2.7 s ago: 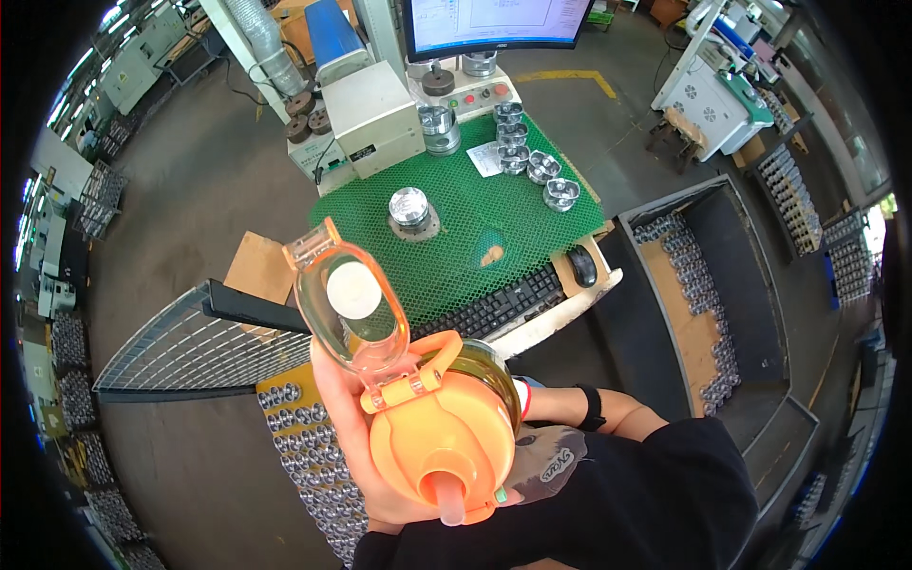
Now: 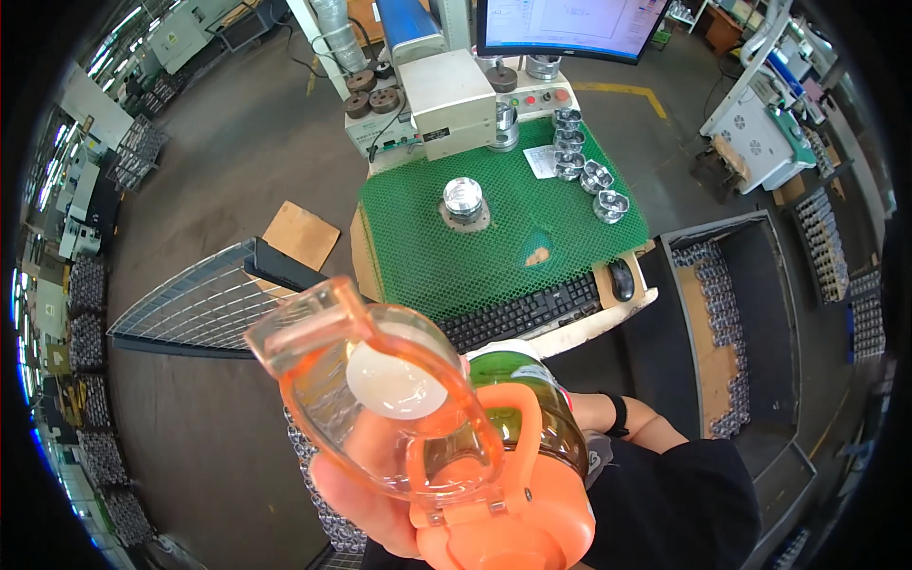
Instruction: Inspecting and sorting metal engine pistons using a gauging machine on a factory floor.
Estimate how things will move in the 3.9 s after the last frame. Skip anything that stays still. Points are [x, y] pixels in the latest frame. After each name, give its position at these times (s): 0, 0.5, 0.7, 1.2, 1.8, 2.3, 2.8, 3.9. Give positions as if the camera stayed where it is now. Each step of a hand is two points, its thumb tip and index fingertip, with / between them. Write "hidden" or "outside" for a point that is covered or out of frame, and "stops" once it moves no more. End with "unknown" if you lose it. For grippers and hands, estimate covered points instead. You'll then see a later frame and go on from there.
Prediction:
water bottle with orange lid: [492, 463] [493, 462] [490, 453] [439, 389] [448, 385] [478, 378] [573, 329] [581, 89]
left hand: [241, 462]/[272, 365] [288, 468]/[365, 365] [335, 475]/[318, 349] [511, 425]/[358, 433] [493, 431]/[440, 439] [507, 423]/[484, 423] [558, 367]/[579, 293] [530, 132]/[535, 94]

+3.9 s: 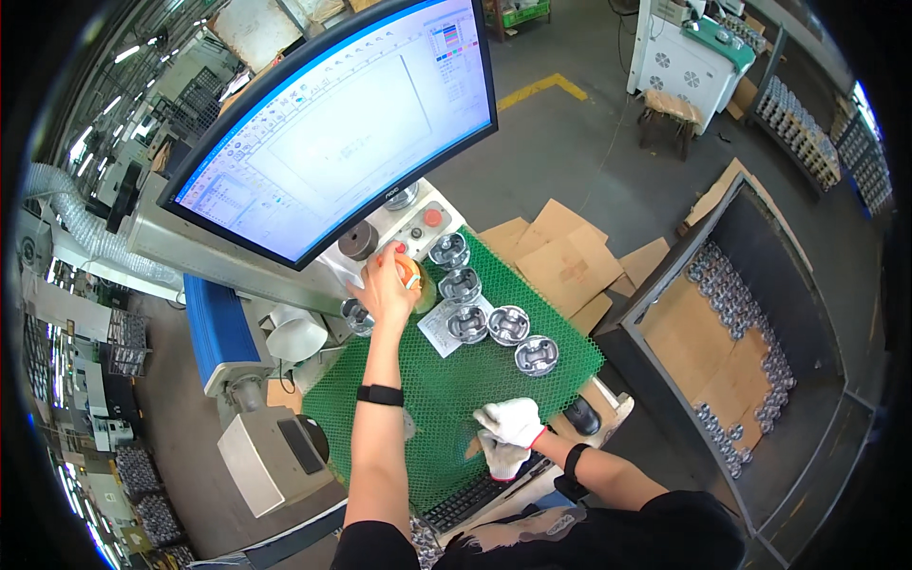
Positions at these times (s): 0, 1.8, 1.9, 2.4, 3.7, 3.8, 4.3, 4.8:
left hand: [414, 296]/[395, 247] [551, 532]/[559, 525] [565, 526]/[573, 518] [697, 543]/[697, 548] [757, 447]/[758, 444] [765, 441]/[767, 439] [742, 434]/[729, 430] [711, 452]/[702, 447]
right hand: [477, 419]/[494, 418] outside/[646, 561] outside/[661, 558] [695, 556]/[691, 547] [730, 487]/[736, 468] [739, 485]/[744, 466] [732, 483]/[729, 479] [747, 428]/[754, 425]

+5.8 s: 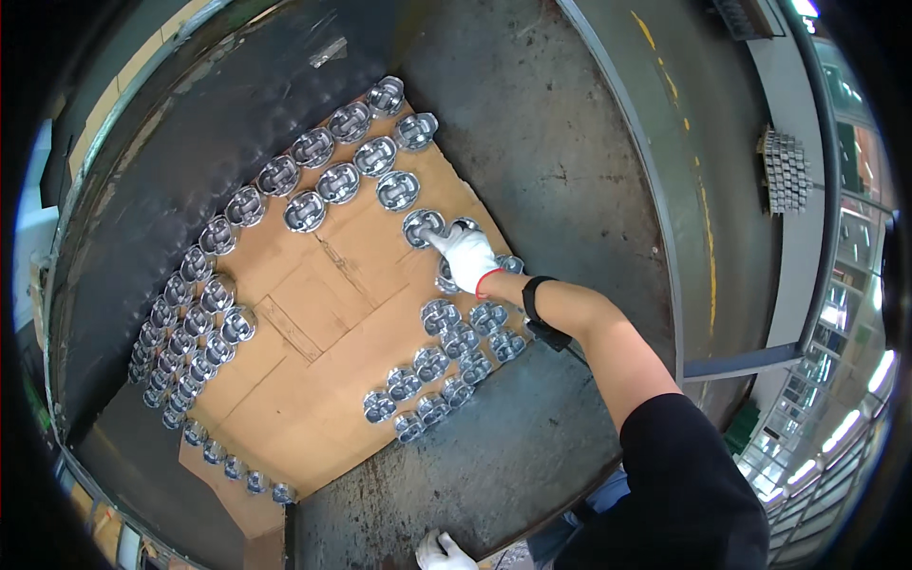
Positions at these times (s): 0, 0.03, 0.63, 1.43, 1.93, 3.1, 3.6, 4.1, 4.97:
silver metal piston: [449, 274] [446, 275] [437, 288] outside outside outside outside outside outside
silver metal piston: [423, 228] [423, 228] [436, 252] outside outside outside stops
silver metal piston: [463, 232] [463, 235] [459, 246] outside outside outside stops
left hand: [441, 538]/[436, 537] [441, 538]/[436, 536] [449, 518]/[438, 518] outside outside outside outside outside outside
right hand: [449, 254]/[425, 231] [450, 256]/[423, 234] [443, 268]/[444, 238] outside outside outside outside outside outside

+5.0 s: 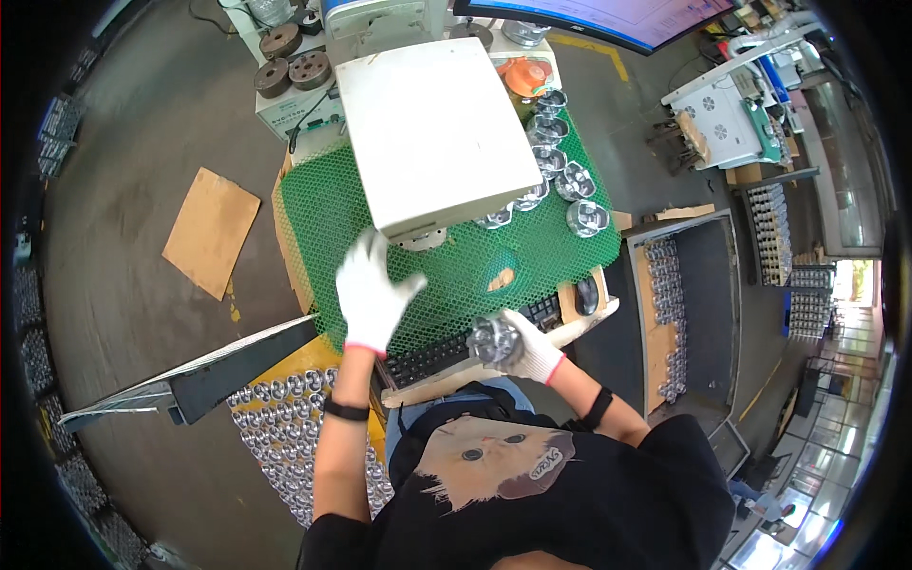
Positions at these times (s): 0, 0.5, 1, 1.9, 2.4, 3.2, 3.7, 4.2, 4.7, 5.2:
silver metal piston: [371, 243] [348, 261] [351, 453] [351, 456] [380, 426] [369, 386] [321, 212] stops
silver metal piston: [494, 341] [464, 253] [399, 221] [396, 209] [410, 218] stops
silver metal piston: [587, 218] [587, 218] [587, 218] [587, 218] [587, 218] [587, 218] [587, 218] [578, 216] [447, 352] [319, 414]
left hand: [426, 281]/[399, 244] [375, 262]/[336, 242] [354, 439]/[338, 426] [346, 438]/[343, 431] [413, 417]/[362, 376] [404, 431]/[381, 405] [390, 431]/[366, 414] [421, 382]/[402, 352] [401, 408]/[377, 382] [348, 424]/[308, 394]
right hand: [500, 311]/[479, 322] [445, 268]/[453, 230] [403, 233]/[399, 212] [387, 223]/[391, 198] [414, 395]/[388, 391] [372, 380]/[374, 365] [326, 242]/[328, 237] [576, 230]/[576, 219] [455, 328]/[438, 330] [358, 388]/[349, 384]

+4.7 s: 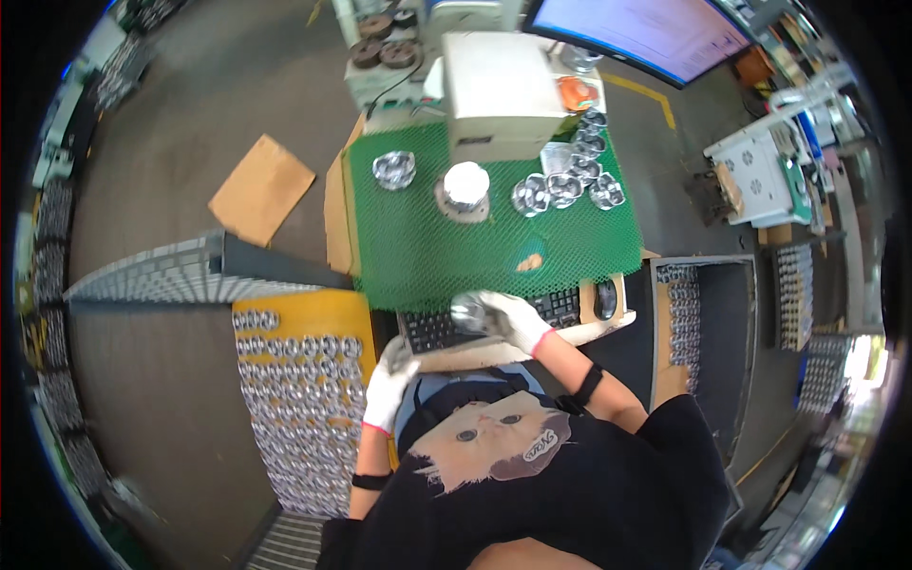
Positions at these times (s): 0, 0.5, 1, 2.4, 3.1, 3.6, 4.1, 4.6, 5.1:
silver metal piston: [465, 187] [465, 187] [465, 187] [361, 387] [388, 331] [405, 260] [389, 211] stops
silver metal piston: [532, 195] [532, 195] [532, 195] [532, 195] [532, 195] [532, 195] [532, 195] [526, 197] [459, 296]
silver metal piston: [475, 312] [348, 319] [513, 330] [458, 196] [466, 189] stops
left hand: [417, 364]/[401, 338] [370, 339]/[341, 308] [429, 296]/[402, 263] [385, 395]/[348, 369] [409, 343]/[377, 304] [359, 324]/[384, 320] [375, 350]/[385, 349] [397, 307]/[402, 303] [392, 341]/[396, 327]
right hand: [486, 293]/[470, 295] [391, 305]/[382, 308] [526, 306]/[500, 315] [443, 195]/[451, 177] [451, 328]/[451, 293] [420, 259]/[422, 243] [434, 267]/[443, 261] [510, 197]/[514, 201] [493, 276]/[462, 281]

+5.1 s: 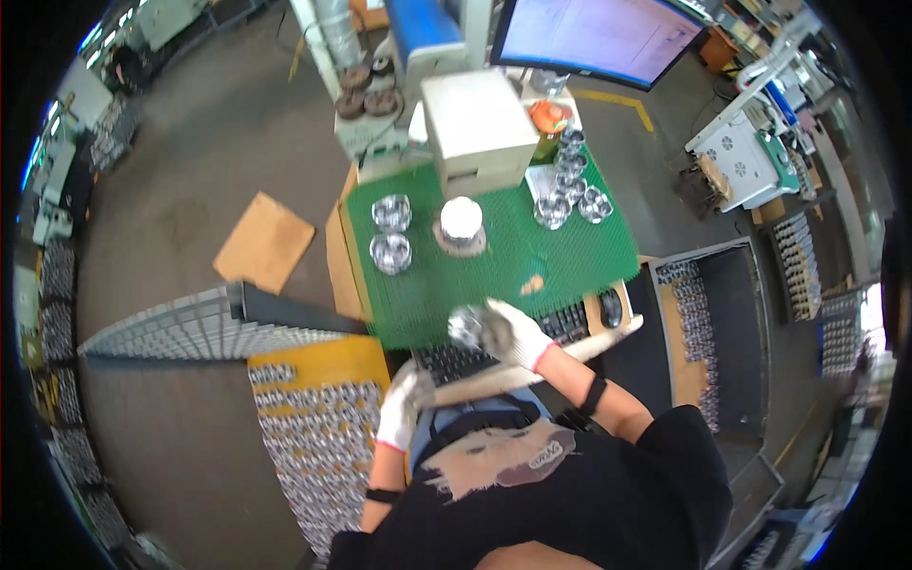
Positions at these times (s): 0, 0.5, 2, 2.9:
silver metal piston: [470, 326] [391, 363] [457, 241] [463, 224]
silver metal piston: [460, 221] [460, 221] [394, 351] [391, 366]
left hand: [411, 378]/[414, 366] [399, 375]/[375, 345] [419, 364]/[389, 340] [413, 388]/[364, 352]
right hand: [501, 304]/[472, 313] [427, 326]/[404, 333] [450, 245]/[450, 230] [461, 253]/[472, 230]

